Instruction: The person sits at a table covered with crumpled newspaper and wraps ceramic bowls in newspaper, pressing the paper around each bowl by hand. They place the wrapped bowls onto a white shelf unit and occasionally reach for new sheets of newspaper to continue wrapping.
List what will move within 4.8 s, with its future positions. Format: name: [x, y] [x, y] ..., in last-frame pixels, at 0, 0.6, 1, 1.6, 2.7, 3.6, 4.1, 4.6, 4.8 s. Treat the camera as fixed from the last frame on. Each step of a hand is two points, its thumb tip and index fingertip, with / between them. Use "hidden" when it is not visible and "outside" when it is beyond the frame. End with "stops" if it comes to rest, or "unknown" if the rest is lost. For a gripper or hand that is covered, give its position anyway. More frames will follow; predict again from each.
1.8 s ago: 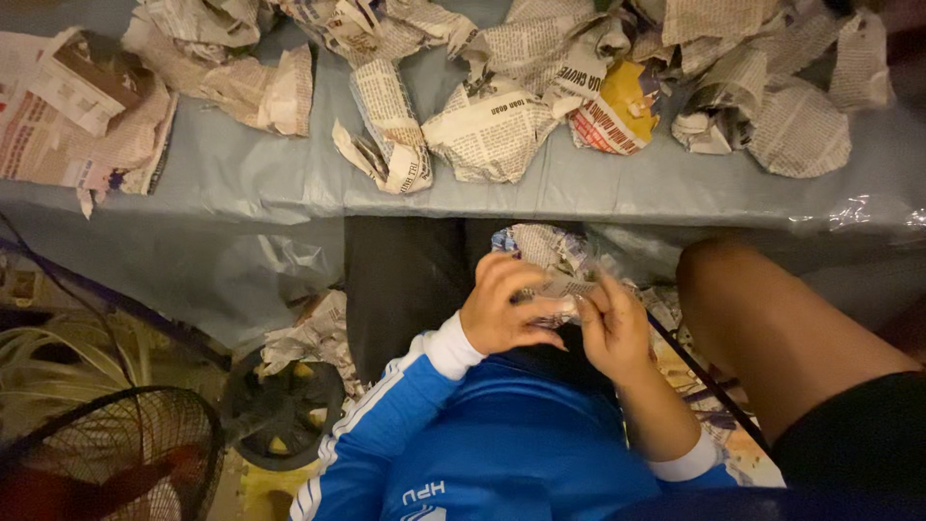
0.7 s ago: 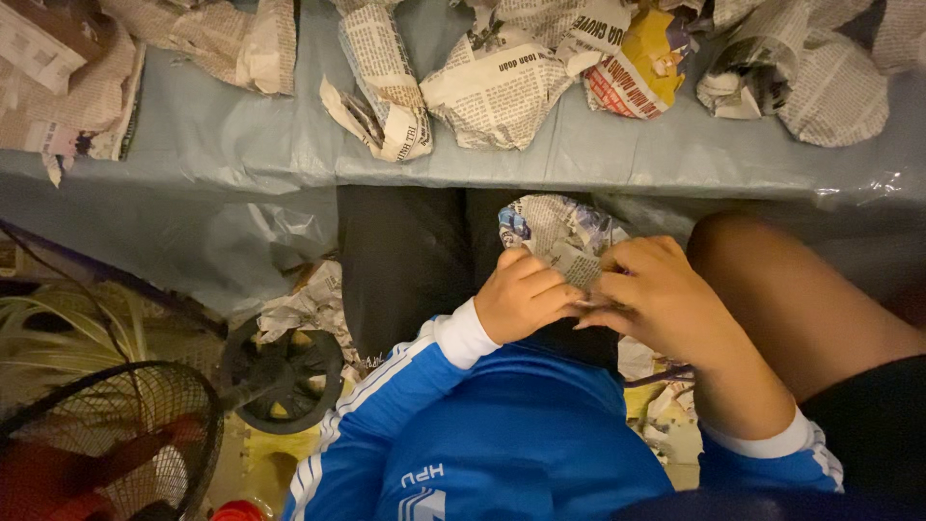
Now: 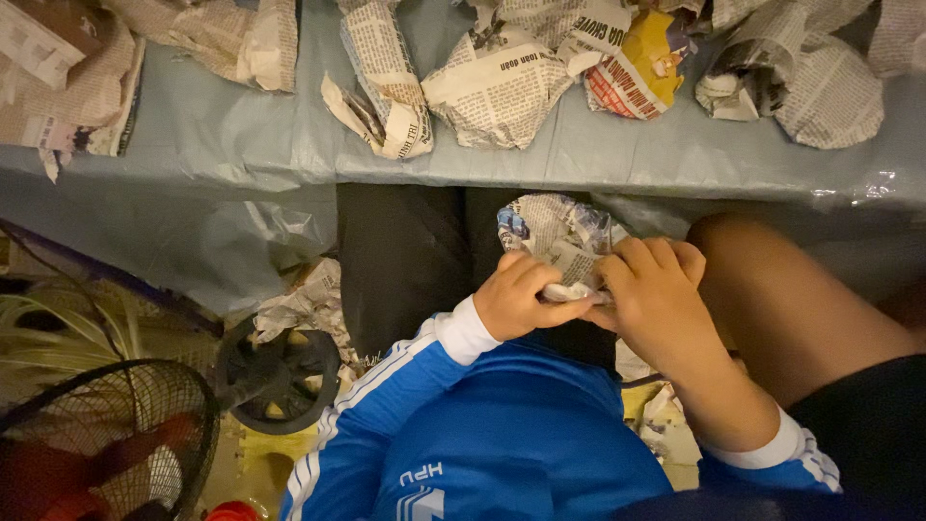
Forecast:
newspaper-wrapped bowl: [560, 249] [566, 248] [563, 266] [535, 270] [522, 278] [584, 247] [560, 239] [544, 224] [545, 223]
left hand: [567, 305]/[586, 294] [576, 311]/[577, 303] [546, 332]/[549, 319] [494, 301]/[500, 261] [479, 243]/[484, 210] [539, 350]/[581, 298] [523, 280]/[542, 273] [514, 266]/[526, 267] [512, 270]/[524, 274]
right hand: [577, 311]/[604, 272] [578, 314]/[595, 297] [558, 351]/[571, 321] [567, 341]/[554, 293] [564, 372]/[552, 313] [574, 327]/[569, 301] [631, 252]/[620, 210] outside outside

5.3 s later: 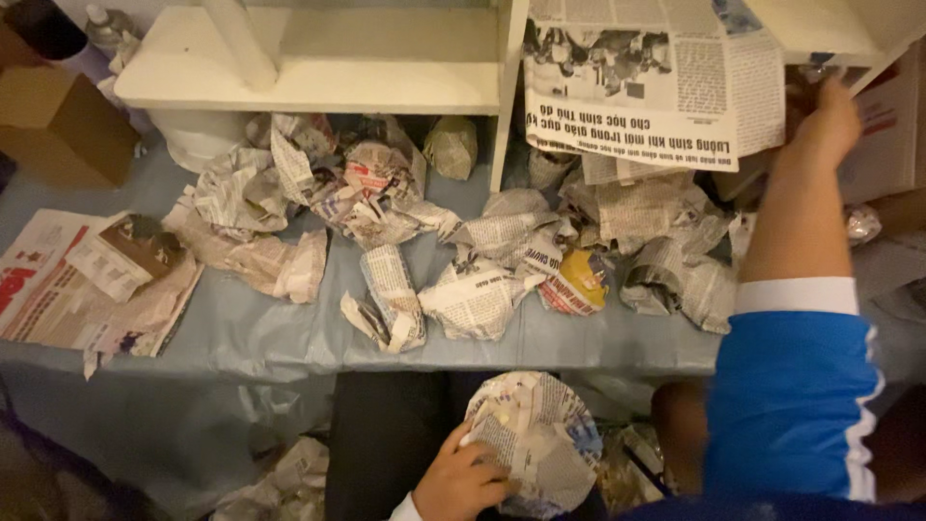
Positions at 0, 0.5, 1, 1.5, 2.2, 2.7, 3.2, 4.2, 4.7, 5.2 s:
newspaper-wrapped bowl: [531, 441] [538, 452] [545, 456] [537, 457] [518, 449] [509, 457] [512, 459] [496, 456] [522, 467] [524, 469]
strip of clear tape: [820, 67] [722, 242] [649, 372] [593, 473] outside [512, 483] hidden hidden hidden hidden
left hand: [500, 492]/[512, 489] [502, 505]/[515, 495] [518, 512]/[543, 501] [507, 517]/[523, 509] [450, 487]/[420, 444] [492, 510]/[466, 465] outside/[463, 459] [479, 513]/[473, 453] [495, 513]/[485, 446] [497, 519]/[481, 460]
right hand: [866, 32]/[833, 23] [702, 334]/[713, 321] outside outside outside outside/[528, 507] outside/[512, 486] [544, 510]/[549, 500] [565, 510]/[559, 498] outside/[518, 518]

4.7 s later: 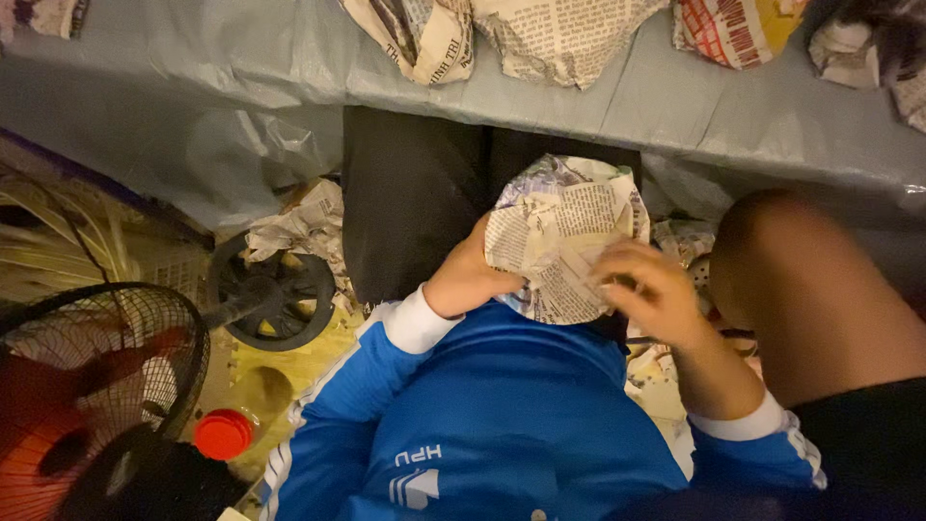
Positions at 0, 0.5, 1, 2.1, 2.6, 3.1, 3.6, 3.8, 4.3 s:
newspaper-wrapped bowl: [566, 239] [565, 240] [565, 254] [547, 237] [552, 212] [570, 275] [543, 187] [561, 206] [570, 257]
left hand: [522, 279]/[523, 208] [522, 284]/[514, 223] [518, 266]/[506, 236] [502, 235]/[520, 237] [483, 182]/[502, 246] [491, 176]/[521, 227] [437, 149]/[505, 117] [462, 172]/[515, 140] [479, 216]/[503, 180]
right hand: [606, 290]/[602, 277] [533, 300]/[545, 286] [521, 307]/[536, 285] [599, 337]/[596, 289] [572, 291]/[602, 256] [659, 260]/[631, 259] [658, 209]/[618, 166] [669, 201]/[637, 159] [668, 215]/[645, 228]

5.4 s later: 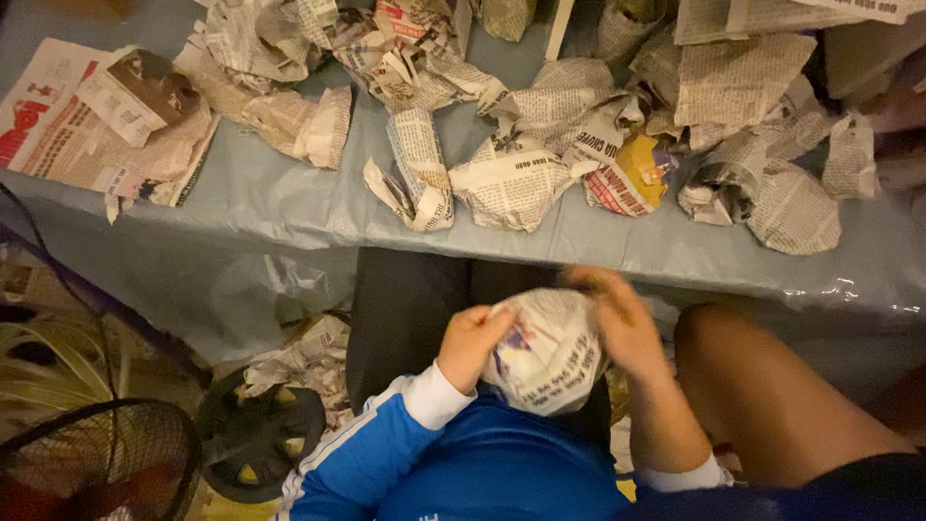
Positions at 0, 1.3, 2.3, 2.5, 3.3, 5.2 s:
newspaper-wrapped bowl: [543, 350] [490, 167] [497, 129] [492, 130] [514, 127] [514, 127]
newspaper-wrapped cylindrical cup: [418, 169] [388, 93] [397, 66] [397, 66] [400, 57] [390, 60]
left hand: [511, 310]/[522, 323] [431, 131]/[411, 115] [502, 142]/[464, 72] [500, 144]/[464, 74] [452, 130]/[428, 79] [417, 103]/[380, 75]
right hand: [589, 303]/[582, 274] [490, 221]/[541, 130] [701, 76]/outside [672, 85]/[729, 36] [608, 51]/[608, 15] unknown

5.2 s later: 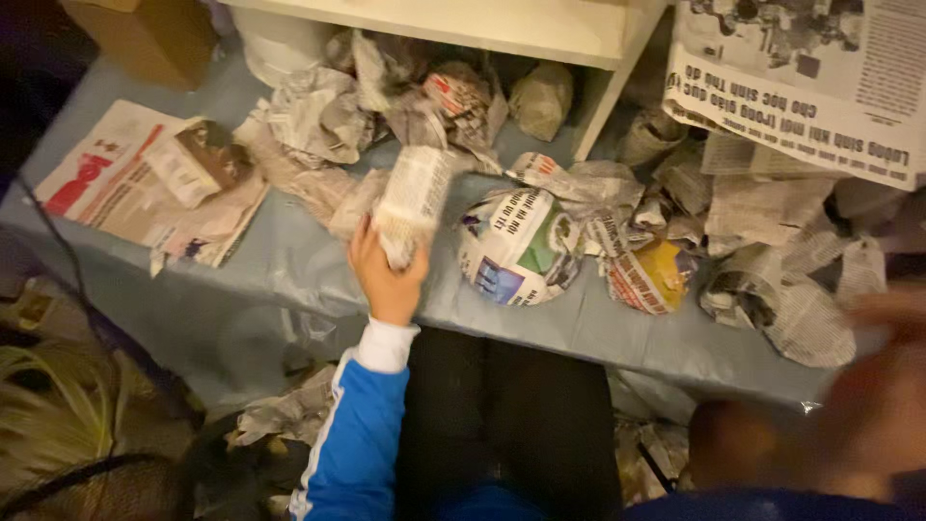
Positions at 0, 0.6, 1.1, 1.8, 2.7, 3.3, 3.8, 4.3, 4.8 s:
newspaper-wrapped cylindrical cup: [411, 203] [603, 438] [550, 445] [520, 449] [510, 426] [498, 425] [507, 421] [547, 475] [527, 470]
strip of clear tape: hidden hidden hidden hidden hidden hidden hidden [646, 227] [628, 242]
left hand: [431, 243]/[400, 213] [524, 424]/[479, 365] [515, 402]/[521, 378] [534, 428]/[516, 375] [514, 424]/[477, 345] [493, 395]/[482, 360] [481, 412]/[477, 361] [539, 462]/[540, 372] [549, 450]/[540, 393]

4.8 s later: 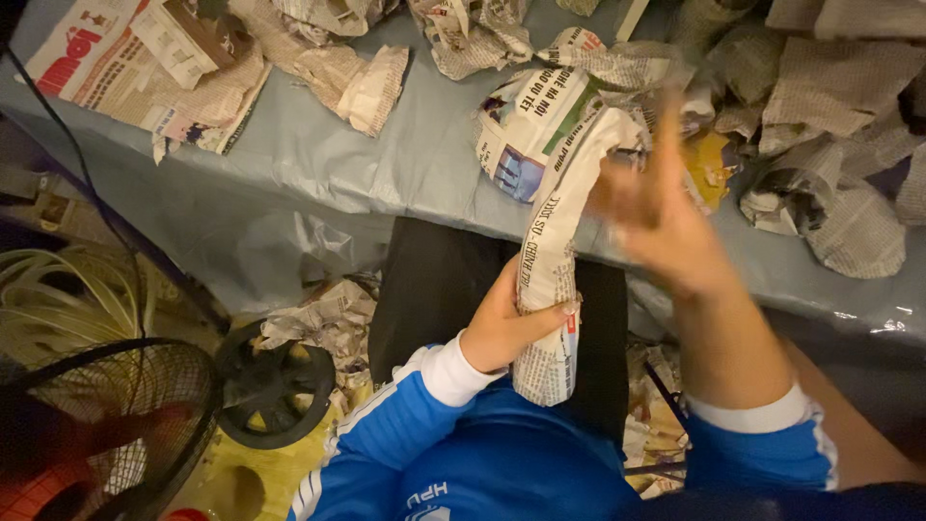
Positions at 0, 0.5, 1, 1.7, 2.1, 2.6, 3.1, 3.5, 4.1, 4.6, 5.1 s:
newspaper-wrapped cylindrical cup: [547, 326] [549, 331] [534, 325] [514, 287] [528, 291] [520, 305] [498, 283] [497, 283] [500, 289] [496, 283] [482, 287]
strip of clear tape: [680, 67] [613, 126] hidden hidden hidden [548, 437] [545, 362] [542, 304] [535, 299] hidden hidden
left hand: [569, 311]/[562, 262] [574, 316]/[572, 256] [533, 300]/[539, 243] [499, 245]/[495, 209] [512, 245]/[522, 216] [518, 264]/[525, 197] [502, 262]/[467, 211] [515, 270]/[477, 223] [525, 293]/[494, 241] [518, 275]/[485, 232] [507, 275]/[465, 238]
right hand: [598, 235]/[669, 87] [548, 278]/[552, 223] [560, 308]/[641, 191] [511, 380]/[506, 294] [539, 369]/[526, 304] [546, 422]/[523, 336] [590, 362]/[599, 343] [548, 334]/[573, 310] [534, 325]/[563, 302] [530, 314]/[568, 237] [530, 314]/[529, 255]

